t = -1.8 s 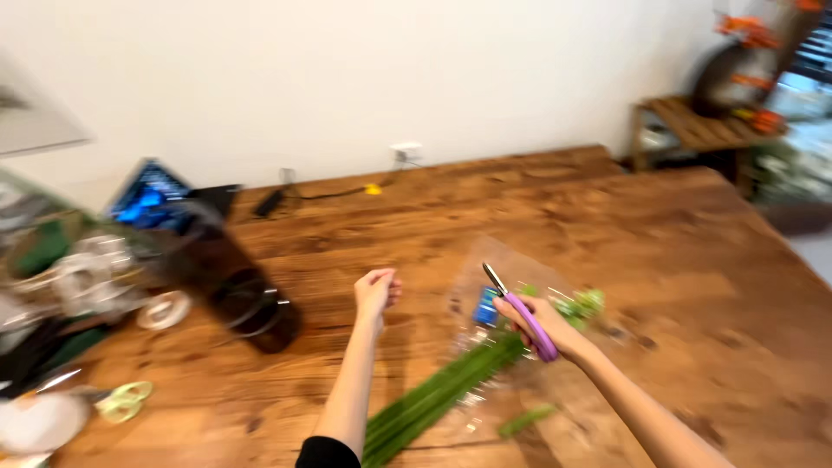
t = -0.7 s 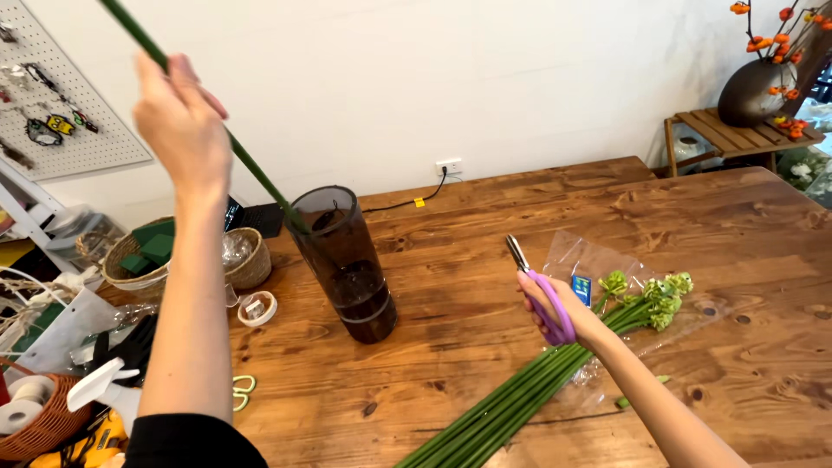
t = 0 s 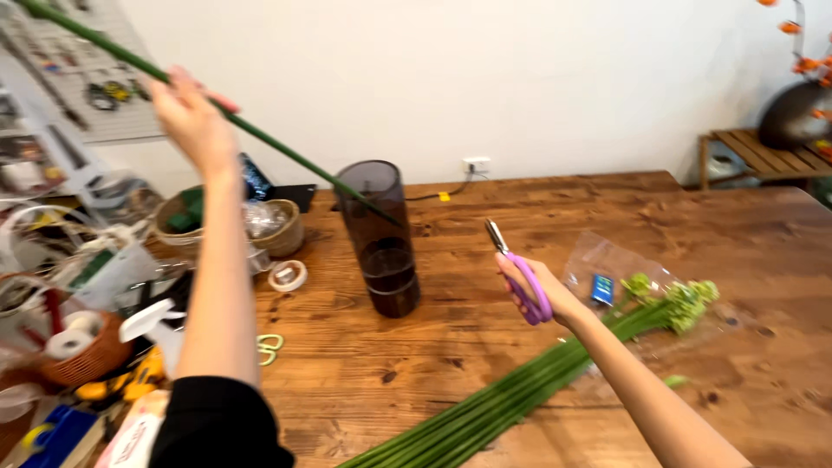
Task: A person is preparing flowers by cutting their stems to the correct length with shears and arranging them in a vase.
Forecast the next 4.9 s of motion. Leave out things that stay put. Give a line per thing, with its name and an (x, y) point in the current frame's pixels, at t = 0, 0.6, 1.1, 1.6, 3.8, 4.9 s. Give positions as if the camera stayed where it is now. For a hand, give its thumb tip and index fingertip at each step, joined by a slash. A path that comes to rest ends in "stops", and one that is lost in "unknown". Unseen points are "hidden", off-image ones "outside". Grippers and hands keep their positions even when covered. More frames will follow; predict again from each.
purple-handled shears: (517, 273) (505, 270) (549, 328) (610, 324) (606, 338) (600, 325)
long curved green flower stem: (208, 104) (92, 197) (330, 272) (396, 292) hidden (341, 164)
left hand: (168, 72)/(186, 86) outside (300, 265)/(319, 266) (406, 285)/(420, 286) unknown
right hand: (498, 255)/(498, 273) (487, 252)/(479, 272) (563, 299)/(531, 322) (622, 294)/(586, 323) (579, 321)/(591, 338) (574, 314)/(587, 329)

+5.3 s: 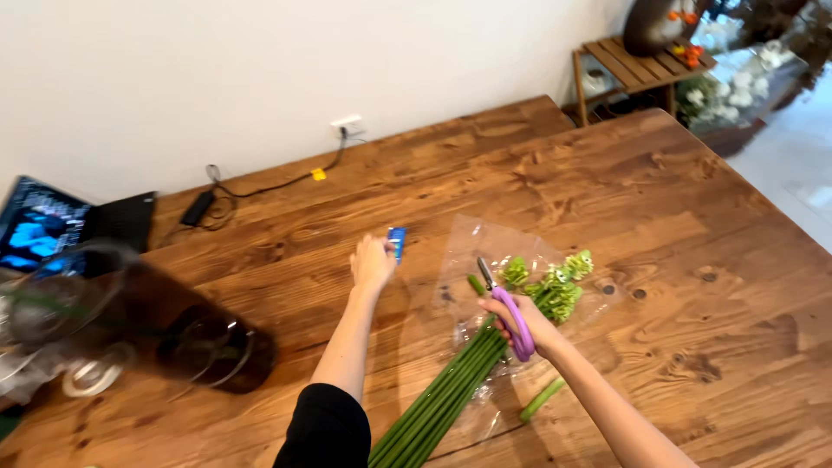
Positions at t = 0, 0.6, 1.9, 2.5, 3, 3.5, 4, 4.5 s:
purple-handled shears: (504, 309) (519, 312) (493, 390) (512, 386) (500, 377) (492, 352) (495, 356) (499, 365)
long straight green flower stem: hidden hidden (392, 352) (266, 255) (322, 192) (196, 394) (202, 432) (188, 431)
small blue sachet: (395, 243) (399, 239) (472, 285) stops
left hand: (387, 256)/(390, 250) (415, 271)/(399, 263) (423, 308)/(419, 318) (271, 208)/(300, 206) (415, 254)/(423, 253) (313, 346)/(322, 340) (293, 381)/(302, 375) (288, 380)/(297, 374)
right hand: (480, 303)/(488, 315) (495, 306)/(502, 316) (466, 381)/(475, 381) (499, 352)/(491, 385) (505, 342)/(473, 368) (490, 320)/(464, 349) (472, 347)/(474, 355) (480, 365)/(484, 367)

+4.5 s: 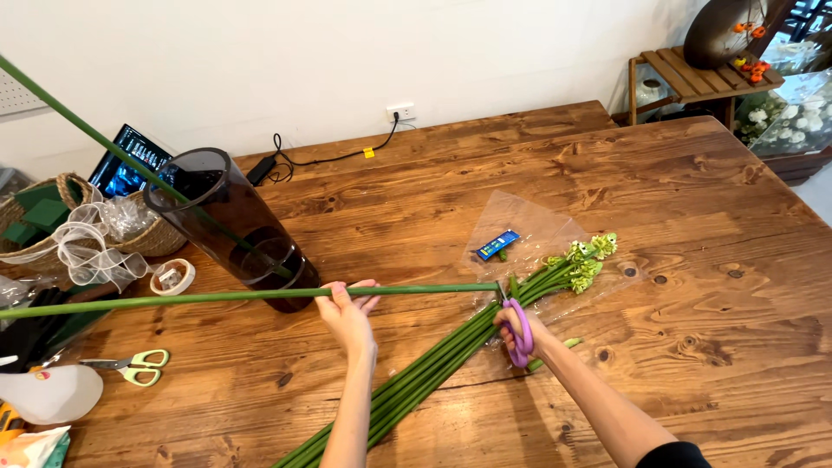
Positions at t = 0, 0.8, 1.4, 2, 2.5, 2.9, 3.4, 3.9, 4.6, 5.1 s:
purple-handled shears: (514, 324) (447, 282) (447, 291) (479, 292) (472, 287) (499, 292) (554, 327) (561, 317) (562, 286) (553, 274)
long straight green flower stem: (254, 295) (38, 79) outside (81, 62) (161, 56) (195, 78) stops
green flower stem with small bud: hidden hidden hidden hidden hidden hidden (449, 329) (454, 317) (458, 318) (472, 265)
left hand: (330, 285)/(337, 284) (110, 60)/(98, 96) outside (189, 142)/(178, 150) (236, 162)/(232, 170) (345, 181)/(338, 177) (466, 333)/(458, 329) (463, 313)/(460, 327) (463, 313)/(463, 333) (478, 250)/(481, 271)
right hand: (496, 321)/(499, 324) (424, 281)/(430, 289) (424, 290)/(431, 296) (455, 284)/(461, 293) (448, 278)/(454, 288) (481, 276)/(482, 289) (531, 314)/(529, 323) (540, 303)/(537, 310) (542, 281)/(549, 280) (531, 265)/(541, 266)

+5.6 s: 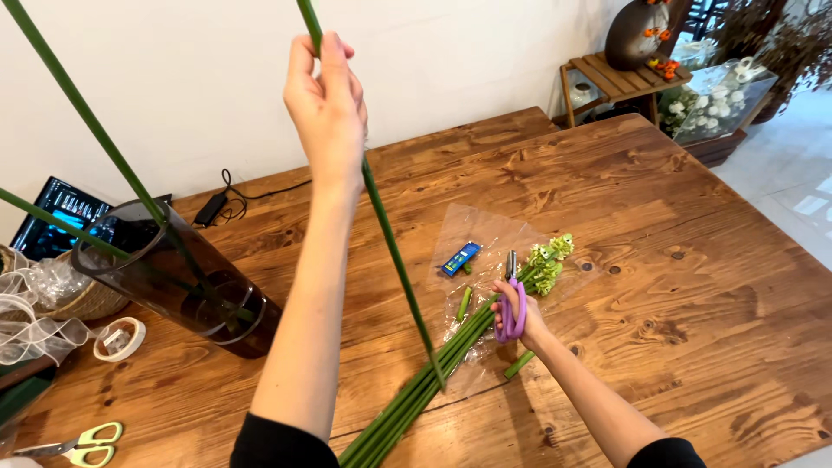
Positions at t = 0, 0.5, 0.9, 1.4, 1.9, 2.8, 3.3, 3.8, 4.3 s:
purple-handled shears: (511, 299) (518, 307) (514, 309) (491, 316) (490, 329) (461, 324) (455, 337) (459, 339) (452, 338)
green flower stem with small bud: (354, 137) (367, 175) (277, 223) (314, 365) (293, 390) outside outside outside (24, 164)
left hand: (334, 42)/(353, 58) (389, 189)/(391, 201) (356, 213)/(361, 215) (349, 329)/(357, 328) (352, 347)/(362, 347) (165, 292)/(184, 297) outside (116, 217)/(114, 221) (154, 217)/(156, 231)
right hand: (494, 282)/(492, 290) (502, 288)/(499, 297) (513, 279)/(498, 303) (482, 288)/(471, 316) (473, 307)/(477, 331) (431, 307)/(451, 328) (426, 323)/(442, 342) (431, 323)/(447, 344) (425, 321)/(440, 342)

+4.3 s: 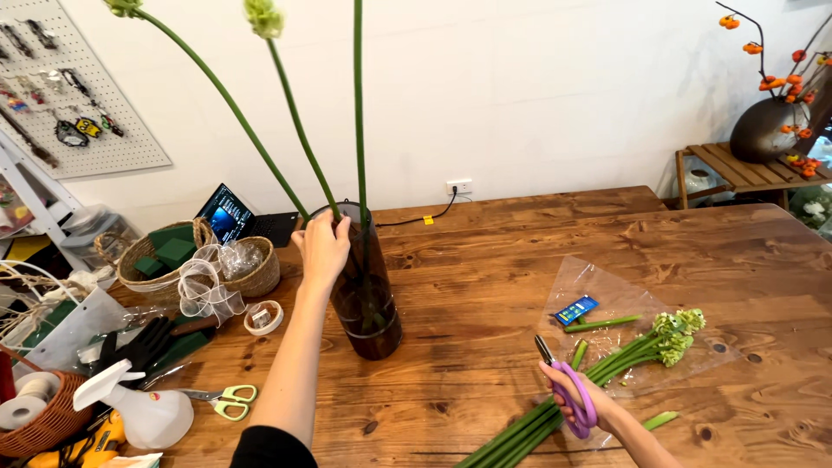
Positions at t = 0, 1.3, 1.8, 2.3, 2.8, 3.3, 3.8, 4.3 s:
purple-handled shears: (566, 385) (682, 367) (689, 368) (691, 371) (686, 371) (662, 359) (593, 340) (601, 305)
green flower stem with small bud: (312, 159) (322, 173) stops
bent green flower stem: hidden (541, 391) (548, 386) (550, 386) (538, 379) (530, 310) (551, 319) (535, 296)
left hand: (348, 217)/(342, 228) (556, 387)/(548, 389) (562, 396)/(551, 388) (561, 394)/(554, 387) (563, 364)/(562, 373) (572, 281)/(562, 285) (616, 268)/(608, 256) (539, 305)/(534, 313)
right hand: (539, 361)/(551, 387) (654, 345)/(664, 367) (661, 347)/(667, 368) (665, 350)/(667, 373) (660, 350)/(662, 367) (637, 340)/(638, 354) (558, 320)/(561, 316) (592, 283)/(586, 285)

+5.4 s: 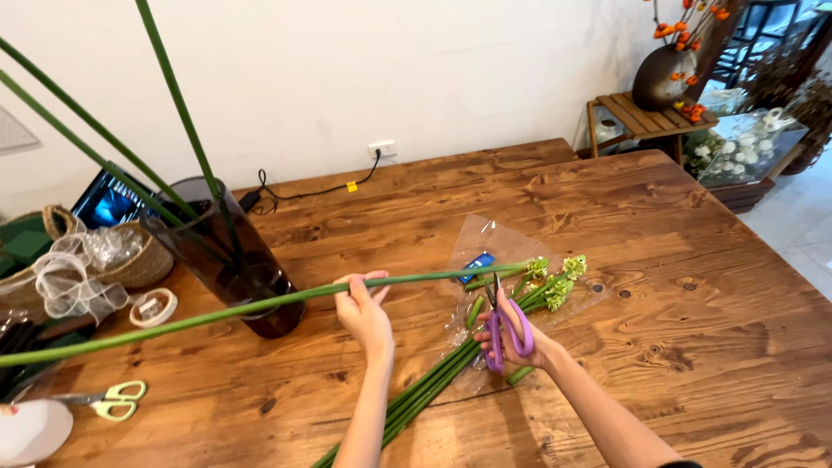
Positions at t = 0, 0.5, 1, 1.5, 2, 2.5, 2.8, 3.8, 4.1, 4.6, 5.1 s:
purple-handled shears: (502, 322) (487, 328) (497, 308) (487, 298) (462, 313) (486, 288) (480, 306) (467, 363) (464, 350) (460, 350) (468, 356)
bent green flower stem: (266, 303) (261, 357) (257, 355) (298, 322) (367, 310) (388, 296) (397, 295) (399, 331) (401, 331) (401, 335) (392, 341)
left hand: (354, 276)/(364, 275) (339, 319)/(349, 316) (290, 327)/(285, 319) (308, 303)/(316, 294) (370, 290)/(390, 275) (376, 290)/(380, 292) (367, 303)/(371, 306) (388, 327)/(391, 334) (389, 325)/(393, 333) (395, 328)/(398, 334) (401, 332)/(403, 336)
right hand: (500, 289)/(477, 320) (477, 298)/(467, 331) (498, 276)/(474, 308) (493, 265)/(463, 292) (460, 287)/(438, 320) (487, 260)/(460, 283) (476, 271)/(458, 298) (447, 343)/(448, 371) (454, 324)/(441, 362) (451, 322)/(440, 361) (447, 338)/(453, 367)

